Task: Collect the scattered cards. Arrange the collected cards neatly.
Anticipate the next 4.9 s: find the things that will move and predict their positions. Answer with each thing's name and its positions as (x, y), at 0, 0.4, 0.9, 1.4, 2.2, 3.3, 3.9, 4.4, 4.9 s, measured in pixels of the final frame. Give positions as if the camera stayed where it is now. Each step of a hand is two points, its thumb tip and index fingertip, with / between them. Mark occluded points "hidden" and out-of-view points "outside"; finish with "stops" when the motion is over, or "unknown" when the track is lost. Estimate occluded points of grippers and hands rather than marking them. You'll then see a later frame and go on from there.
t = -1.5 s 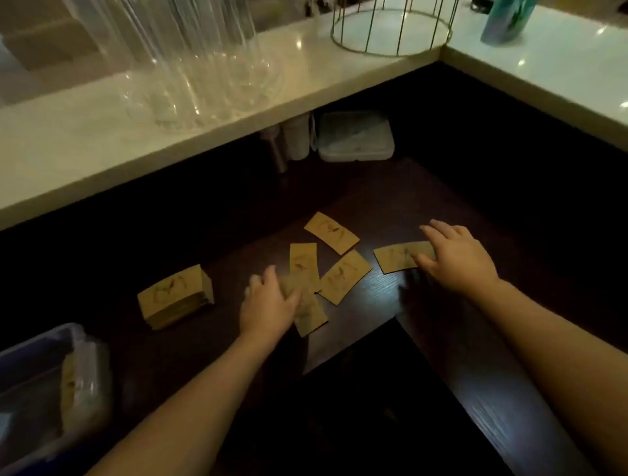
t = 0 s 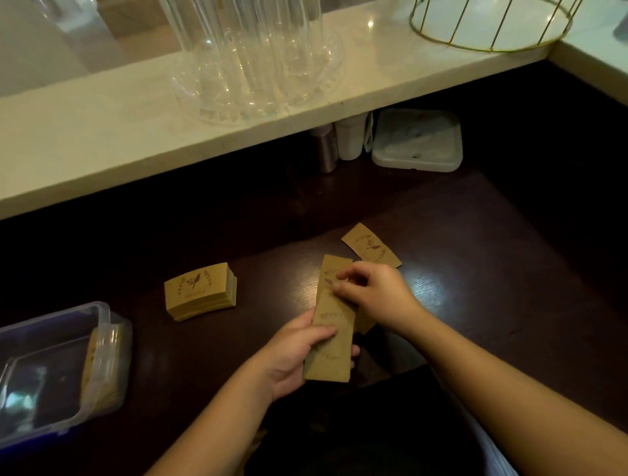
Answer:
brown printed card: (336, 287) (306, 326) (318, 321) hidden hidden hidden hidden hidden hidden
brown printed card: (371, 246) (365, 245) (366, 311) (317, 336) (304, 319) hidden hidden hidden hidden
brown printed card: (334, 279) (334, 279) (334, 279) (332, 278) (341, 289) (289, 318) hidden hidden hidden
brown printed card: (364, 322) (364, 322) (364, 322) (364, 322) (364, 322) (369, 313) (255, 339) (200, 361) (165, 301)
left hand: (337, 331)/(347, 309) (308, 319)/(317, 302) (294, 274)/(342, 293) (325, 329)/(333, 309) (295, 280)/(325, 295) (282, 312)/(292, 301) (274, 327)/(281, 315) (217, 347)/(235, 314) (166, 306)/(166, 294)
right hand: (332, 283)/(336, 276) (370, 262)/(395, 254) (367, 280)/(357, 257) (323, 265)/(328, 249) (349, 261)/(348, 254) (368, 310)/(396, 276) (257, 299)/(262, 292) (224, 329)/(209, 321) (210, 292)/(208, 286)

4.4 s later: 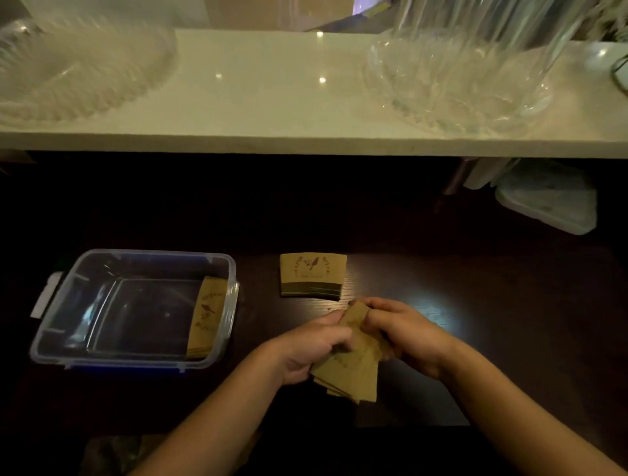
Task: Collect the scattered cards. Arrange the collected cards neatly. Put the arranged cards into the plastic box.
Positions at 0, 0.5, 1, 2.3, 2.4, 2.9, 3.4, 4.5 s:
brown printed card: (353, 355) (314, 283) (307, 261) hidden hidden hidden hidden hidden
thick stack of brown cards: (313, 274) (313, 274) (314, 279) (338, 316) (339, 320) (340, 317) (351, 335) (220, 357)
left hand: (357, 344)/(373, 316) (298, 282)/(297, 270) (290, 263)/(289, 256) (319, 339)/(317, 290) (322, 344)/(320, 296) (325, 341)/(314, 293) (339, 354)/(331, 331) (212, 361)/(221, 338)
right hand: (361, 327)/(342, 312) (346, 284)/(342, 276) (326, 262)/(331, 261) (348, 344)/(347, 291) (348, 350)/(348, 295) (351, 348)/(354, 291) (380, 336)/(386, 287) (217, 360)/(234, 288)

